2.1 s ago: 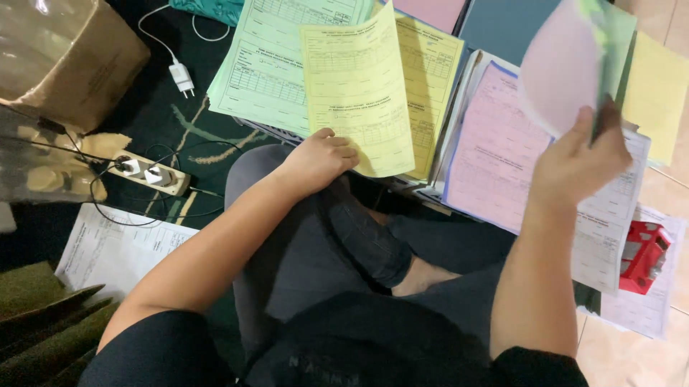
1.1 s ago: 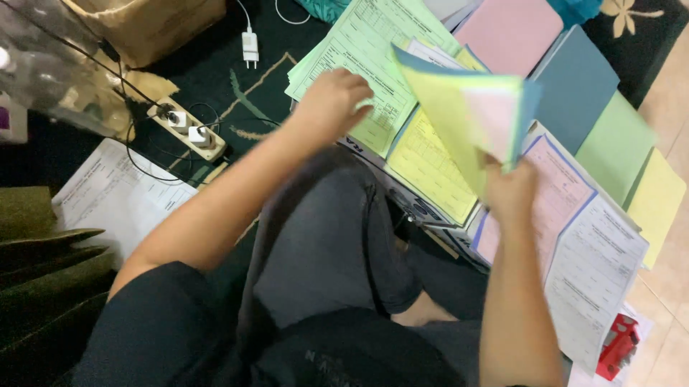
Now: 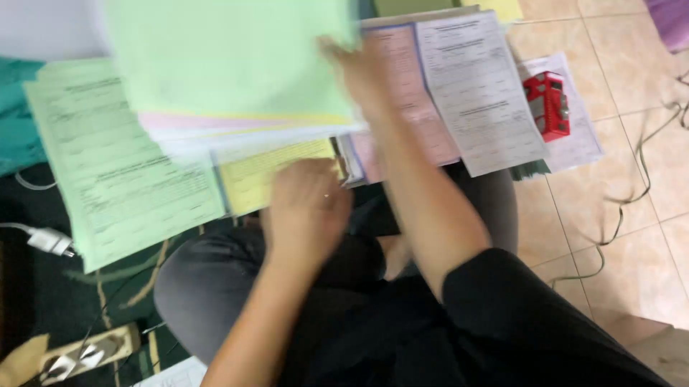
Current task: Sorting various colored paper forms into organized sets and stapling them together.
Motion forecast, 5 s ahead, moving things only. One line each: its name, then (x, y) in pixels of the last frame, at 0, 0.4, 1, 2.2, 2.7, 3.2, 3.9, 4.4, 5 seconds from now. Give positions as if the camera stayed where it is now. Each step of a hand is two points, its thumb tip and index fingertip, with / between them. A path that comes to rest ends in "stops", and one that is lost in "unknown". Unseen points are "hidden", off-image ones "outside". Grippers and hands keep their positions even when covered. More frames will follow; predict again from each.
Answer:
bundle of colored forms with blue cover: (237, 65) (500, 57) (467, 78) (468, 76) (470, 83) (461, 80) (445, 89) (460, 84) (445, 86)
white form sheet: (479, 91) (485, 120) (487, 134) (480, 132) (483, 126) (487, 120) (487, 126) (477, 133) (463, 123)
left hand: (340, 191)/(339, 170) (472, 161)/(458, 141) (466, 137)/(458, 144) (464, 147)/(463, 144) (467, 134)/(466, 133) (470, 128)/(466, 132) (474, 123)/(450, 129) (465, 138)/(452, 144) (446, 116)/(447, 116)
right hand: (326, 55)/(326, 44) (556, 61)/(548, 33) (487, 138)/(475, 128) (495, 134)/(483, 130) (494, 146)/(482, 127) (490, 134)/(489, 144) (493, 134)/(492, 143) (495, 137)/(496, 149) (491, 139)/(493, 140)

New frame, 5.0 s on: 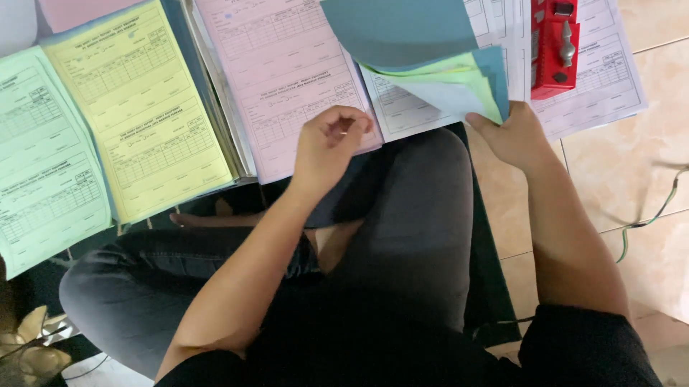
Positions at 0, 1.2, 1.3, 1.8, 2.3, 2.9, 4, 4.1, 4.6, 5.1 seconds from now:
bundle of colored forms with blue cover: (415, 48) (282, 68) (275, 69) (138, 35) (115, 118) outside (394, 18) (440, 3) (419, 10) (438, 8)
left hand: (364, 123)/(367, 121) (302, 157)/(306, 165) (297, 149)/(301, 158) (214, 197)/(184, 177) (156, 180)/(160, 190) (111, 239)/(90, 225) (406, 122)/(405, 118) (444, 126)/(431, 106) (444, 124)/(412, 113) (434, 91)/(438, 107)
right hand: (478, 118)/(488, 114) (345, 136)/(334, 124) (344, 141)/(341, 118) (175, 54)/(177, 25) (199, 184)/(193, 154) (49, 170)/(36, 172) outside outside (494, 70)/(473, 64) (496, 97)/(480, 70)

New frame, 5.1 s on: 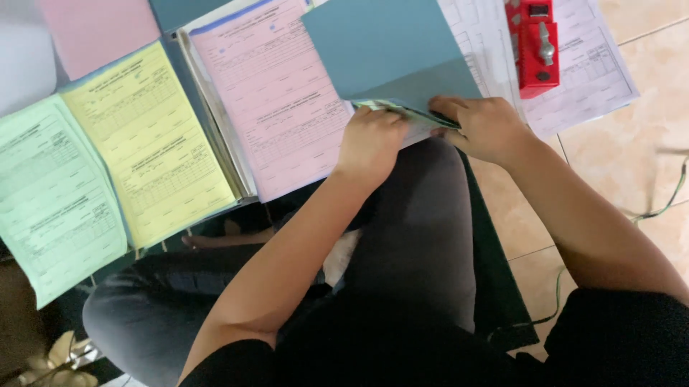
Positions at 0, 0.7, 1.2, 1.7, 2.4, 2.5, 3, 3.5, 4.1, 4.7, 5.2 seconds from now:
bundle of colored forms with blue cover: (393, 56) (248, 95) (228, 42) (106, 156) (5, 219) outside (23, 216) (15, 223) (20, 218) (13, 213) (14, 206)
green form sheet: (56, 199) (56, 199) (56, 199) (56, 199) (81, 251) (69, 264) (90, 262) (87, 254) (101, 239) (77, 250) (89, 240)
left hand: (395, 122)/(400, 135) (281, 188)/(274, 191) (190, 214)/(164, 202) (149, 227)/(151, 227) (43, 299)/(40, 295) (33, 303)/(29, 306) (33, 280)/(34, 293) (34, 292)/(31, 286) (67, 285)/(62, 276) (2, 293)/outside (43, 289)/(23, 284)
right hand: (451, 125)/(436, 103) (317, 145)/(304, 140) (256, 54)/(258, 30) (187, 215)/(172, 196) (63, 238)/(59, 240) (60, 266)/(65, 251) (63, 270)/(76, 244) (74, 259)/(66, 248) (78, 256)/(79, 248) (68, 253)/(76, 239) (71, 247)/(85, 232)

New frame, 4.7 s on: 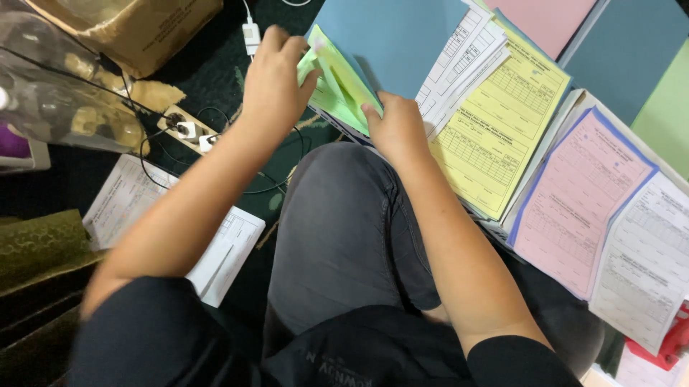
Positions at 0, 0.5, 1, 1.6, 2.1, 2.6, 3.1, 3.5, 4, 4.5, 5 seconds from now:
bundle of colored forms with blue cover: (398, 54) (400, 49) (398, 51) (399, 52) (398, 63) (505, 62) (604, 200) (662, 280) outside (640, 210) (626, 201)
green form sheet: (336, 97) (333, 96) (337, 98) (334, 98) (332, 94) (494, 57) hidden hidden hidden hidden hidden
left hand: (310, 71)/(307, 49) (303, 93)/(301, 73) (305, 93)/(303, 71) (306, 88)/(303, 85) (306, 79)/(301, 89) (507, 164)/(508, 155) (612, 333)/(602, 315) (609, 330)/(606, 314) (676, 322)/(681, 317) (540, 262)/(532, 252) (514, 206)/(518, 189)
right hand: (370, 110)/(376, 106) (370, 106)/(379, 108) (370, 104)/(380, 106) (370, 105)/(378, 106) (363, 115)/(370, 113) (519, 116)/(534, 112) unknown

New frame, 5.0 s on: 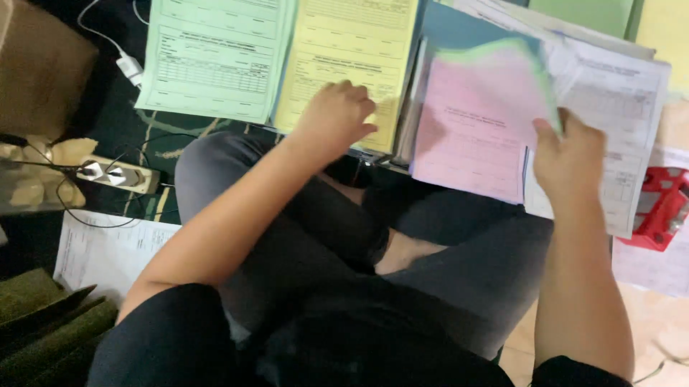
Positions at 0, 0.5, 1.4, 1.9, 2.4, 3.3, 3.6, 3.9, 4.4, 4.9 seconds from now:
bundle of colored forms with blue cover: (495, 81) (344, 39) (208, 25) (254, 31) outside (609, 150) (602, 149) (612, 151) (612, 159) (606, 157)
left hand: (372, 133)/(370, 114) (310, 138)/(300, 127) (174, 109)/(175, 96) (216, 77)/(214, 56) (569, 231)/(565, 218) (559, 215)/(547, 207) (547, 230)/(537, 218) (534, 223)/(524, 220) (547, 213)/(542, 211) (452, 193)/(447, 170)
right hand: (534, 128)/(545, 115) (353, 120)/(341, 107) (216, 74)/(214, 69) (293, 26)/(303, 21) outside (598, 218)/(592, 198) (597, 229)/(593, 202) (596, 236)/(591, 208) (572, 231)/(586, 208) (611, 220)/(620, 217)

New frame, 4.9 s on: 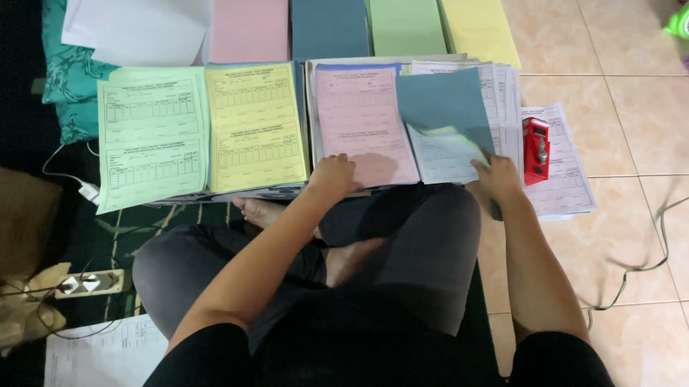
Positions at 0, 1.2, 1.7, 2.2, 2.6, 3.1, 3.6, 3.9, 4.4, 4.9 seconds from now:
bundle of colored forms with blue cover: (450, 120) (286, 82) (222, 112) (129, 83) (145, 119) (139, 121) (137, 108) (283, 89) (334, 133) (331, 144)
left hand: (361, 182)/(352, 168) (249, 189)/(235, 183) (220, 170)/(215, 183) (138, 202)/(132, 192) (134, 205)/(127, 194) (125, 201)/(127, 193) (95, 158)/(25, 150) (193, 114)/(182, 113) (267, 139)/(256, 131) (272, 148)/(260, 136)
right hand: (475, 158)/(483, 155) (306, 105)/(306, 96) (274, 174)/(268, 157) (162, 115)/(152, 114) (180, 165)/(174, 166) (171, 169)/(171, 167) (176, 141)/(182, 134) (353, 81)/(361, 78) (386, 120)/(390, 122) (379, 143)/(384, 135)

